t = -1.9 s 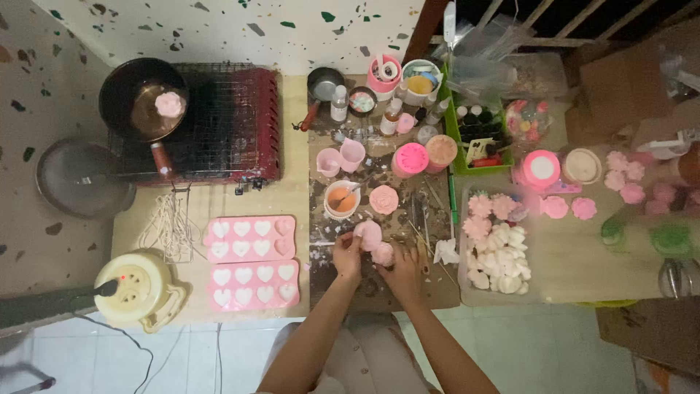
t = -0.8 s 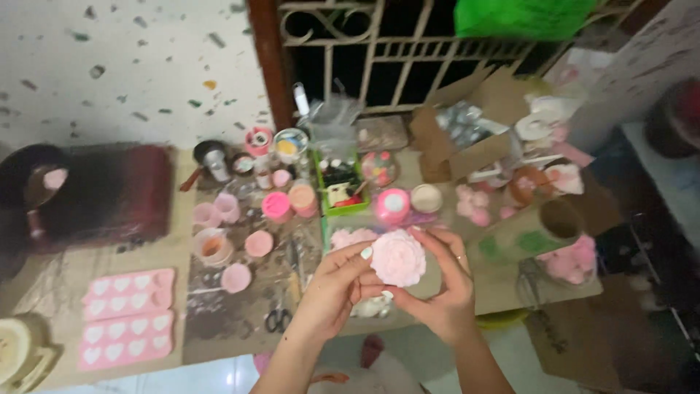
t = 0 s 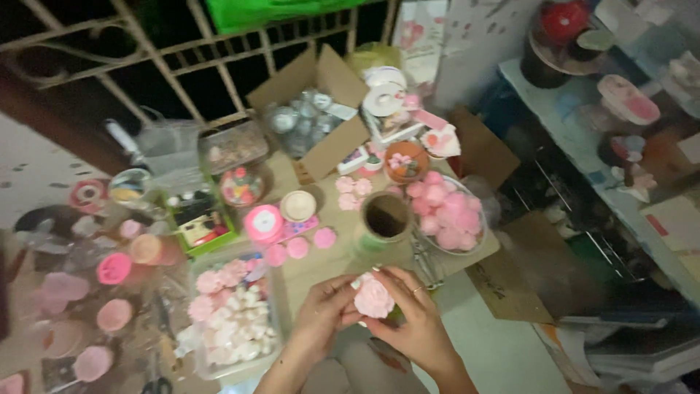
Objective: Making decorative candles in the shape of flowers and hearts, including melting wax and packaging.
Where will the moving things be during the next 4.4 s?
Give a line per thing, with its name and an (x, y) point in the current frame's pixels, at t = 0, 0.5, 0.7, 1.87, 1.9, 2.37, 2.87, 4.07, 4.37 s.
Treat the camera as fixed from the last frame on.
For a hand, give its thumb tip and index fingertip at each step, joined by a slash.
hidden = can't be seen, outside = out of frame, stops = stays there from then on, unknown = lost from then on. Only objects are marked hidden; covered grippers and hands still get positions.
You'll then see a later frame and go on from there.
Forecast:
pale pink flower candle: (373, 297) (450, 248) (443, 246) (372, 308) (367, 310) (302, 284) (298, 269) stops
left hand: (353, 285)/(365, 280) (393, 285)/(406, 286) (366, 293)/(376, 289) (340, 338)/(355, 337) (341, 327)/(359, 325) (291, 279)/(295, 282) (312, 271)/(305, 266) outside outside
right hand: (367, 321)/(376, 273) (444, 258)/(456, 238) (440, 252)/(453, 234) (377, 313)/(370, 297) (372, 319)/(361, 299) (428, 296)/(424, 287) (387, 304)/(373, 304) (55, 301)/(60, 297) (38, 316)/(43, 312)

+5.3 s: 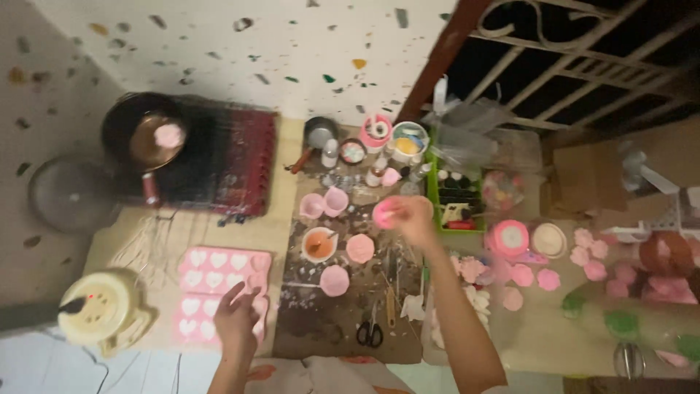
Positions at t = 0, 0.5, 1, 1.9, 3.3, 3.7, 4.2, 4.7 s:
small red dye bottle: hidden hidden (512, 205) (458, 291) (373, 288) (367, 286) (334, 273) (312, 257)
black bottle cap: hidden hidden hidden (481, 296) (390, 292) (382, 288) (408, 267) hidden
crumpled white tissue: (412, 308) (412, 308) (412, 308) (425, 295) (364, 292) (357, 291) (324, 277) (308, 260)
left hand: (247, 296)/(247, 285) (237, 275)/(248, 277) (245, 273)/(254, 271) (414, 287)/(415, 282) (364, 294)/(363, 273) (355, 294)/(354, 275) (323, 278)/(331, 270) (306, 259)/(311, 253)
right hand: (395, 214)/(394, 204) (475, 193)/(489, 192) (504, 204)/(508, 205) (483, 297)/(477, 291) (393, 298)/(399, 291) (387, 301)/(391, 281) (402, 276)/(406, 265) (391, 259)/(395, 251)

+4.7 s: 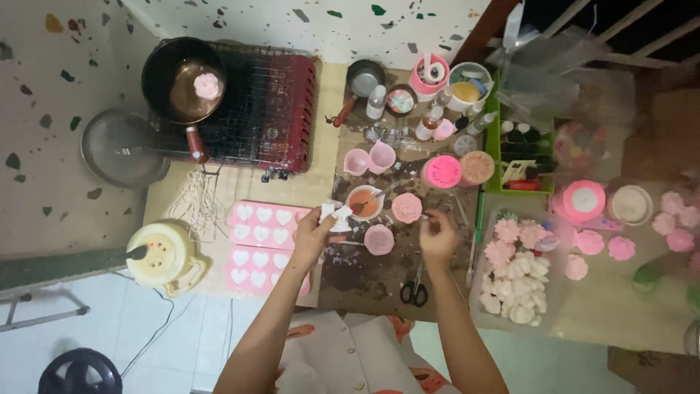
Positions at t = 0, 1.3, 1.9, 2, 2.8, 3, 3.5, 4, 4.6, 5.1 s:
small red dye bottle: (339, 213) (351, 193) (337, 193) (334, 199) (312, 216) (312, 216) (312, 219) (317, 241) (373, 248) (405, 260)
black bottle cap: hidden (427, 218) (427, 218) (427, 218) (427, 218) (427, 218) (427, 218) (428, 225) (392, 257) (421, 260)
crumpled white tissue: (335, 217) (350, 192) (331, 195) (329, 202) (307, 221) (307, 221) (309, 224) (314, 246) (360, 252) (395, 263)
left hand: (332, 216)/(338, 209) (355, 196)/(346, 191) (326, 194)/(335, 195) (323, 202)/(334, 200) (298, 221)/(310, 211) (298, 220)/(310, 207) (304, 225)/(310, 214) (309, 244)/(318, 238) (353, 245)/(359, 236) (390, 253)/(388, 251)
right hand: (424, 219)/(429, 210) (389, 206)/(389, 197) (376, 216)/(373, 207) (374, 214)/(370, 205) (369, 208)/(364, 201) (368, 206)/(363, 198) (413, 196)/(410, 183) (426, 229)/(428, 218) (396, 270)/(396, 258) (424, 258)/(429, 254)

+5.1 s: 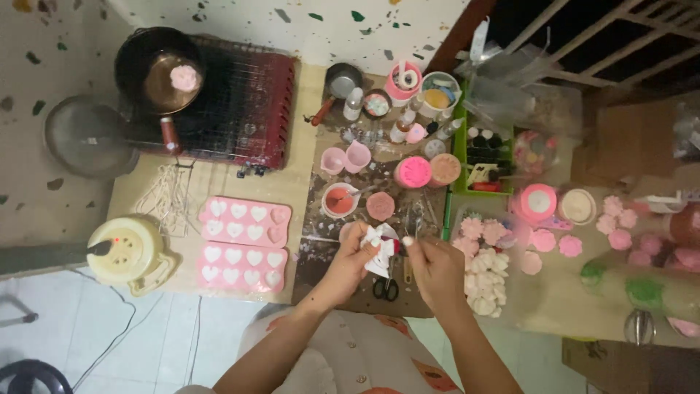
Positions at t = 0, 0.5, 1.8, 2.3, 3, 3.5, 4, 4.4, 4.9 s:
small red dye bottle: (390, 246) (417, 248) (520, 145) hidden hidden hidden hidden hidden hidden
black bottle cap: (405, 247) (433, 251) hidden hidden hidden hidden hidden hidden hidden
crumpled white tissue: (381, 250) (407, 252) (393, 240) (381, 247) (289, 279) (263, 267) (262, 266) (267, 270) (287, 282)
left hand: (375, 241)/(374, 239) (406, 242)/(404, 242) (387, 239)/(393, 230) (370, 246)/(378, 238) (285, 277)/(285, 274) (252, 266)/(255, 259) (242, 257)/(256, 251) (252, 255)/(260, 253) (274, 275)/(278, 269)
right hand: (408, 244)/(413, 240) (436, 272)/(442, 243) (529, 142)/(533, 141) (423, 241)/(423, 221) (351, 195)/(349, 190) (344, 201)/(342, 196) (339, 196)/(340, 190) (359, 193)/(360, 178) (519, 156)/(522, 152)

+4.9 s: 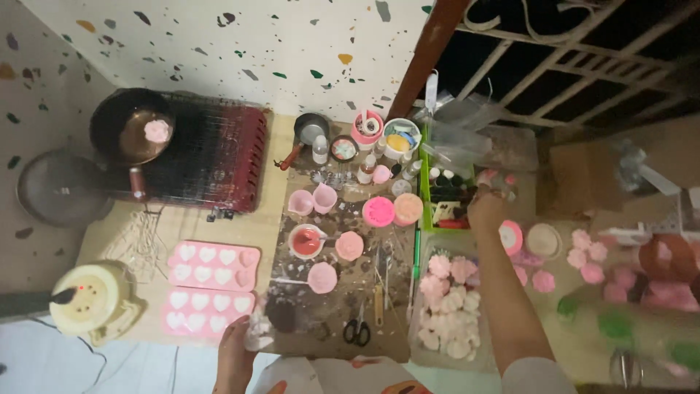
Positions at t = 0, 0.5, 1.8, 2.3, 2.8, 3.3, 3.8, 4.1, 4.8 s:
small metal spoon: (316, 240) (316, 240) (316, 240) (316, 240) (316, 240) (316, 240) (312, 267) (330, 267) (331, 246)
small red dye bottle: hidden (492, 185) (348, 304) (345, 306) (301, 278) (270, 273) (268, 260) (279, 249) (290, 241)
black bottle cap: hidden (509, 187) (364, 300) (360, 304) (383, 260) hidden hidden hidden (353, 272)
crumpled white tissue: (258, 328) (289, 337) (342, 316) (336, 313) (290, 291) (261, 284) (259, 267) (271, 254) (287, 243)
left hand: (244, 322)/(249, 315) (281, 339)/(281, 322) (337, 315)/(344, 303) (329, 312)/(341, 300) (281, 287)/(298, 281) (249, 280)/(267, 268) (251, 263)/(264, 259) (266, 249)/(274, 249) (281, 238)/(281, 242)
right hand: (476, 193)/(479, 189) (499, 189)/(499, 187) (359, 305)/(367, 301) (364, 319)/(355, 292) (377, 269)/(379, 258) (332, 253)/(341, 235) (329, 289)/(319, 275) (345, 285)/(336, 274) (362, 247)/(352, 246)

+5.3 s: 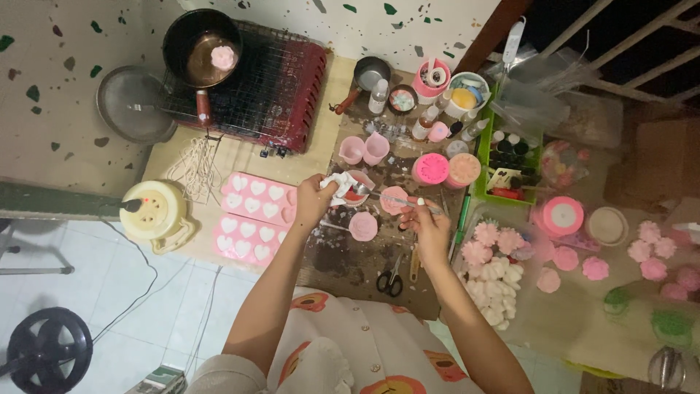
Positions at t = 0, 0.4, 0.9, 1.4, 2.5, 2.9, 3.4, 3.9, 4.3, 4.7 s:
small metal spoon: (386, 197) (388, 198) (357, 190) (354, 188) (352, 196) (358, 190) (367, 181) (363, 189) (379, 193) (380, 196)
small red dye bottle: (345, 185) (341, 186) (319, 194) (293, 232) (290, 226) (292, 223) (281, 215) (290, 216) (333, 193) (339, 189)
crumpled white tissue: (340, 187) (336, 188) (313, 201) (287, 240) (285, 234) (287, 231) (277, 224) (286, 225) (325, 198) (330, 192)
left hand: (337, 182)/(335, 186) (332, 183)/(334, 186) (308, 194)/(316, 198) (282, 236)/(293, 238) (278, 231)/(289, 228) (278, 226)/(289, 226) (270, 218)/(281, 219) (279, 217)/(292, 216) (320, 196)/(326, 195) (326, 189)/(329, 189)
right hand: (422, 202)/(409, 200) (424, 204)/(413, 201) (366, 194)/(362, 185) (360, 188)/(354, 182) (358, 198)/(355, 194) (361, 195)/(356, 187) (380, 186)/(375, 179) (387, 193)/(383, 185) (424, 192)/(414, 191) (426, 196)/(413, 195)

